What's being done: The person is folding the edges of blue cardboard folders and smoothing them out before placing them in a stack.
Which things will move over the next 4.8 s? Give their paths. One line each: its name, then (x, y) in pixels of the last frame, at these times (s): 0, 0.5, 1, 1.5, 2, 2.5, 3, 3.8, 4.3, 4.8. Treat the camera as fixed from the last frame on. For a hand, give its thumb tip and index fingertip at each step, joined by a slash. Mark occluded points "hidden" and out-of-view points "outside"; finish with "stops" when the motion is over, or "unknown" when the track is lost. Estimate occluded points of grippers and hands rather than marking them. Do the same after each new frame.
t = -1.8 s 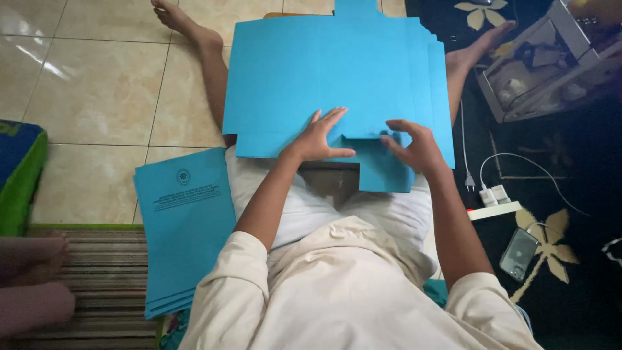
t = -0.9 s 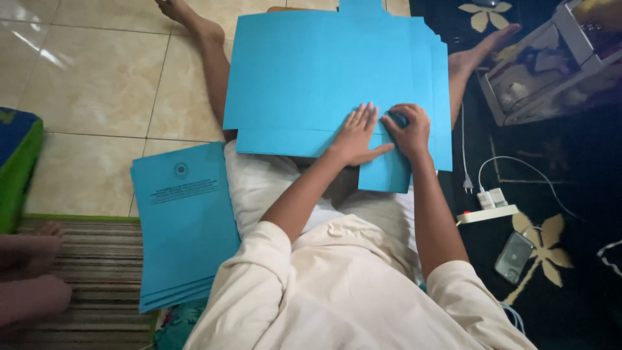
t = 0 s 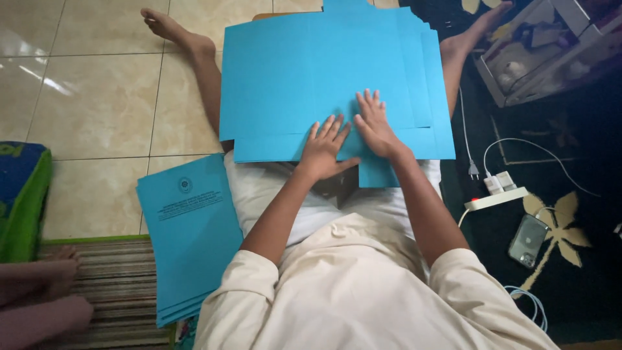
blue cardboard folder: (326, 76) (324, 79) (316, 98) (308, 99) (291, 102) (290, 105) (292, 104) (289, 104) (292, 104) (297, 120)
left hand: (360, 164)/(350, 126) (361, 135)/(346, 129) (348, 134)/(339, 108) (347, 133)/(337, 108) (347, 134)/(337, 107) (346, 135)/(336, 110) (345, 133)/(335, 106) (346, 135)/(336, 109) (346, 135)/(337, 109) (353, 148)/(342, 120)
right hand: (355, 116)/(356, 94) (357, 131)/(372, 103) (390, 144)/(419, 132) (384, 135)/(413, 127) (356, 147)/(371, 127) (348, 88)/(368, 70) (342, 72)/(368, 48) (358, 184)/(374, 156) (350, 106)/(370, 86) (349, 80)/(371, 60)

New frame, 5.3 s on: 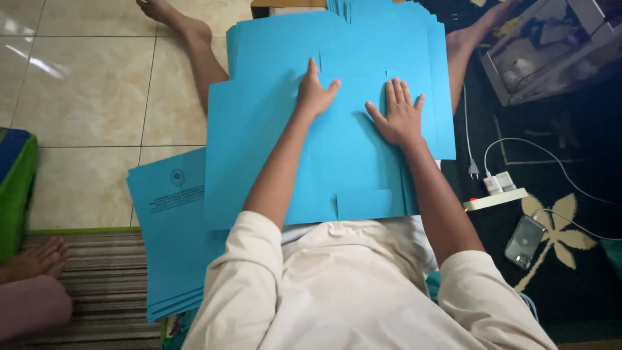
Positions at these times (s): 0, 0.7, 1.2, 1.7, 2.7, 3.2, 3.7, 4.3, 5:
blue cardboard folder: (307, 151) (312, 151) (311, 150) (308, 149) (310, 149) (314, 154) (356, 136) stops
left hand: (339, 81)/(310, 58) (364, 95)/(362, 83) (342, 103)/(331, 76) (337, 111)/(332, 80) (324, 123)/(314, 95) (209, 192)/(196, 187) (314, 160)/(312, 124) (346, 165)/(334, 129) (343, 93)/(316, 66)
right hand: (367, 104)/(388, 80) (364, 101)/(370, 83) (364, 101)/(370, 83) (313, 87)/(324, 66) (372, 102)/(393, 79) (377, 95)/(396, 75) (376, 86)/(393, 69) (387, 67)/(408, 43) (357, 99)/(381, 74)

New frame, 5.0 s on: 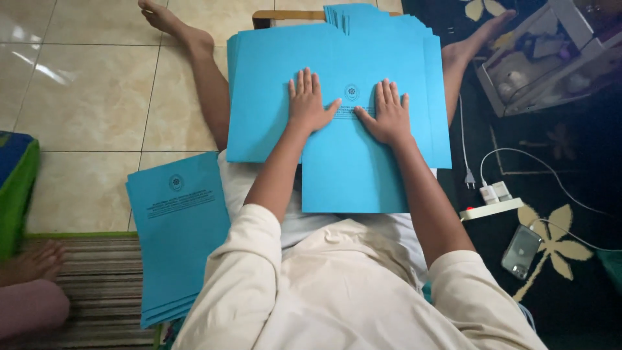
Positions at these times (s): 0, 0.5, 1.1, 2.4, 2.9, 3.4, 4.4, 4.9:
blue cardboard folder: (354, 142) (355, 143) (352, 141) (351, 141) (351, 142) (353, 145) (284, 155) (177, 202)
left hand: (340, 102)/(315, 77) (341, 177)/(317, 136) (345, 117)/(316, 85) (341, 185)/(314, 144) (332, 176)/(315, 148) (304, 183)/(288, 161) (241, 186)/(233, 168) (145, 232)/(123, 219)
right hand: (354, 109)/(377, 85) (353, 109)/(378, 84) (353, 110)/(377, 85) (366, 153)/(386, 126) (389, 195)/(404, 173) (396, 202)/(412, 179) (355, 220)/(356, 182) (367, 211)/(369, 181)

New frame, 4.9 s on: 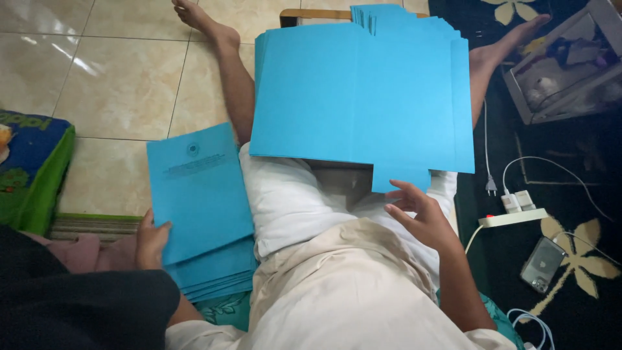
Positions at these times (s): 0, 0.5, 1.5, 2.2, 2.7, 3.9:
blue cardboard folder: (199, 192) (204, 215) stops
blue cardboard folder: (360, 95) (360, 95) (362, 98) (357, 87) stops
left hand: (169, 219)/(148, 206) (172, 240)/(156, 231) (188, 223)/(152, 214) (319, 192)/(322, 160) (360, 165)/(357, 130) (379, 181)/(374, 148)
right hand: (389, 211)/(392, 181) (392, 210)/(395, 180) (399, 200)/(405, 176) (383, 171)/(398, 141) (384, 170)/(392, 140) (356, 150)/(364, 122)

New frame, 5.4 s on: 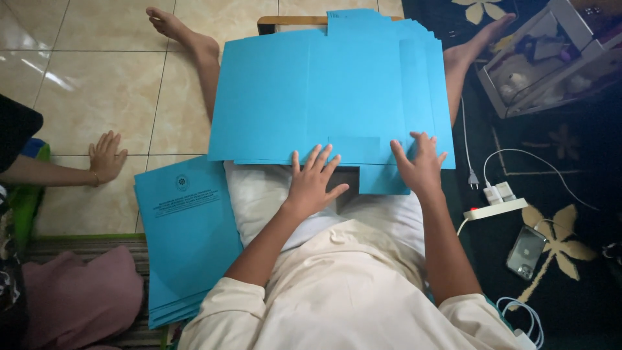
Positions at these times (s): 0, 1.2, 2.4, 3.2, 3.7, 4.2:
blue cardboard folder: (316, 99) (310, 96) (301, 124) (296, 121) (297, 125) (302, 123)
left hand: (349, 186)/(339, 158) (361, 164)/(356, 132) (373, 159)/(367, 141) (397, 76)/(387, 62) (372, 111)/(372, 92) (353, 134)/(356, 113)
right hand: (392, 143)/(411, 135) (365, 91)/(385, 76) (370, 133)/(385, 112) (376, 167)/(387, 146) (371, 153)/(386, 130) (360, 77)/(379, 64)

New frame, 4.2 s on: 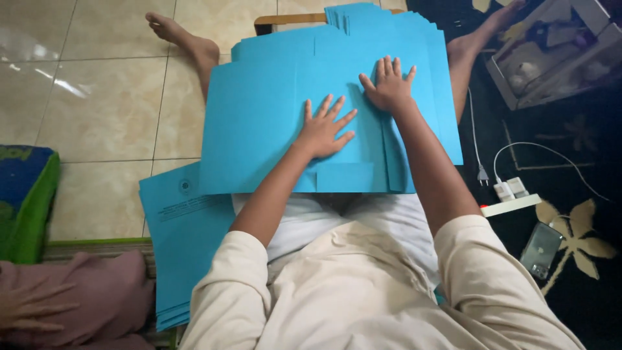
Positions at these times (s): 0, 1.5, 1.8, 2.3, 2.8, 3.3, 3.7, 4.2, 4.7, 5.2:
blue cardboard folder: (301, 126) (312, 169) (309, 165) (306, 170) (300, 168) (304, 165) (301, 166) (307, 165) (310, 164) (304, 142)
left hand: (353, 136)/(356, 114) (330, 136)/(315, 114) (336, 85)/(306, 79) (333, 100)/(319, 93) (357, 123)/(348, 95) (331, 132)/(326, 101) (337, 126)/(325, 99) (339, 121)/(325, 96) (258, 160)/(228, 144) (190, 200)/(209, 170)
right hand: (360, 77)/(379, 62) (373, 109)/(386, 105) (373, 114)/(385, 113) (380, 97)/(380, 101) (366, 113)/(369, 100) (311, 113)/(320, 92) (335, 102)/(362, 87) (368, 116)/(388, 99) (361, 119)/(384, 99) (359, 106)/(382, 88)

